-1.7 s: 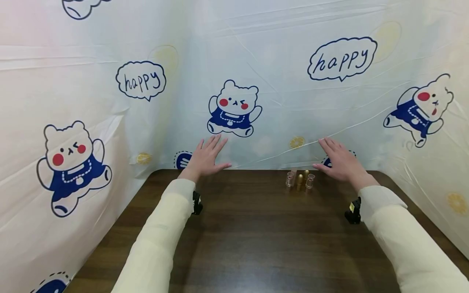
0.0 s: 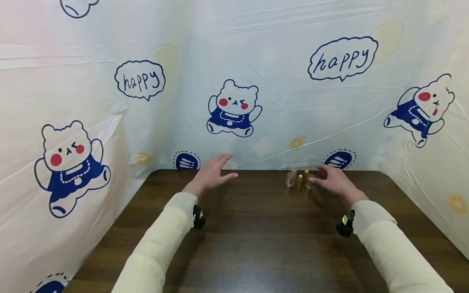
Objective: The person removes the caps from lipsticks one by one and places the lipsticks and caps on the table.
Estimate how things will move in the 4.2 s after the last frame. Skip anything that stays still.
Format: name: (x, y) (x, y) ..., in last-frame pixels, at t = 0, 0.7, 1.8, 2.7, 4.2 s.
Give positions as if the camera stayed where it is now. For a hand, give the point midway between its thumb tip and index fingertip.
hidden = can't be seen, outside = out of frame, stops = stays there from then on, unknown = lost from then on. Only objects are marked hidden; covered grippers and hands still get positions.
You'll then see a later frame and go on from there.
rose-gold lipstick: (309, 186) (309, 186) (308, 189) (296, 192) (274, 191)
clear lipstick cap: (311, 179) (311, 178) (310, 181) (300, 185) (279, 185)
left hand: (228, 165) (237, 174) (246, 185) (252, 189) (263, 197)
right hand: (307, 173) (304, 178) (303, 182) (293, 184) (271, 186)

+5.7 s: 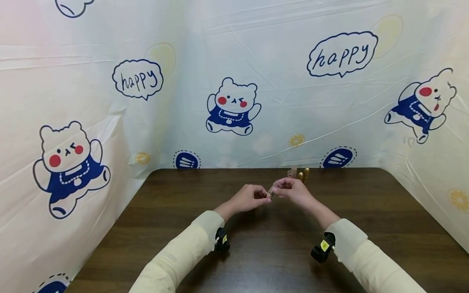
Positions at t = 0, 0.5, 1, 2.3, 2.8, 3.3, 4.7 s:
right hand: (267, 188) (267, 189) (268, 188) (267, 191) (267, 192) (268, 190) (279, 185)

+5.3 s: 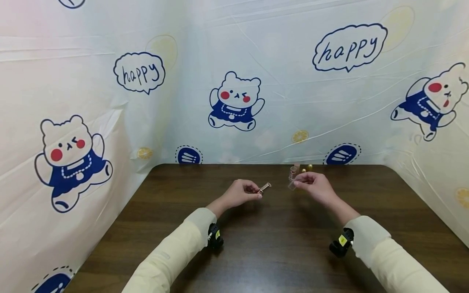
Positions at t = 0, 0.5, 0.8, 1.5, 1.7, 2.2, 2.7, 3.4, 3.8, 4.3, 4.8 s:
rose-gold lipstick: (264, 189) (260, 188) (258, 187) (252, 186) (250, 186) (244, 184) (237, 182) (227, 178) (222, 178) (218, 177) (214, 177)
clear lipstick cap: (293, 185) (301, 185) (308, 186) (319, 185) (322, 185) (330, 185) (332, 184) (333, 184) (334, 184) (336, 184) (338, 185)
left hand: (254, 196) (251, 195) (249, 195) (244, 193) (243, 193) (237, 191) (230, 188) (221, 186) (217, 185) (213, 184) (208, 183)
right hand: (289, 182) (297, 183) (304, 182) (315, 182) (317, 181) (323, 182) (326, 181) (326, 182) (328, 181) (331, 181) (333, 182)

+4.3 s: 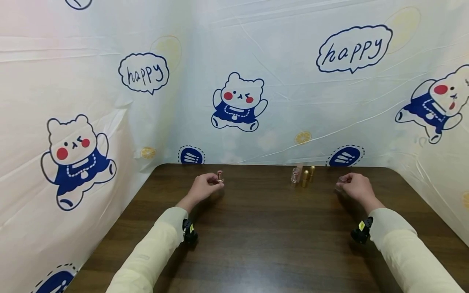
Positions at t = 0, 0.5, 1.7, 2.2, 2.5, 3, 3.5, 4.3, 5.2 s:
rose-gold lipstick: (221, 177) (217, 178) (213, 181) (212, 183) (211, 184) (211, 186) stops
left hand: (215, 184) (211, 184) (205, 187) (205, 188) (204, 189) stops
right hand: (333, 183) (336, 184) (335, 186) (334, 186) (336, 181) (331, 173) (321, 169) (308, 171) (306, 171)

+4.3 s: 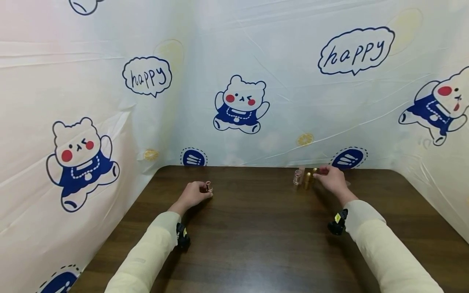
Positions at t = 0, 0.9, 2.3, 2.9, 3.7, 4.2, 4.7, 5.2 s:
gold lipstick: (313, 180) (312, 179) (320, 174) (319, 174) (304, 177) (289, 181) (280, 187) (275, 189)
gold lipstick cap: (314, 172) (314, 172) (324, 167) (326, 165) (309, 168) (295, 172) (285, 176) (281, 178)
left hand: (204, 194) (204, 194) (205, 190) (205, 181) (219, 177) (234, 179) (247, 183) (256, 187)
right hand: (311, 173) (308, 173) (317, 168) (319, 165) (301, 169) (287, 175) (279, 178) (272, 181)

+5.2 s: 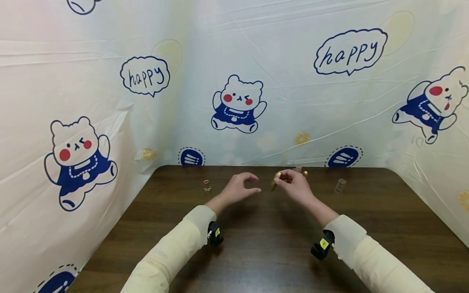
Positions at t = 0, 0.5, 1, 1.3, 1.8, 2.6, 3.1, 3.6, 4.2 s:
gold lipstick: (273, 187) (268, 190) (267, 192) (267, 192) (268, 193) (266, 193) (266, 194) (259, 190) (257, 188)
gold lipstick cap: (278, 177) (273, 180) (271, 183) (270, 183) (272, 184) (272, 185) (271, 186) (281, 179) (288, 178)
left hand: (254, 186) (258, 189) (262, 194) (262, 195) (262, 196) (261, 197) (261, 198) (252, 196) (251, 195)
right hand: (270, 179) (265, 182) (263, 185) (263, 185) (264, 187) (263, 188) (264, 187) (275, 180) (280, 180)

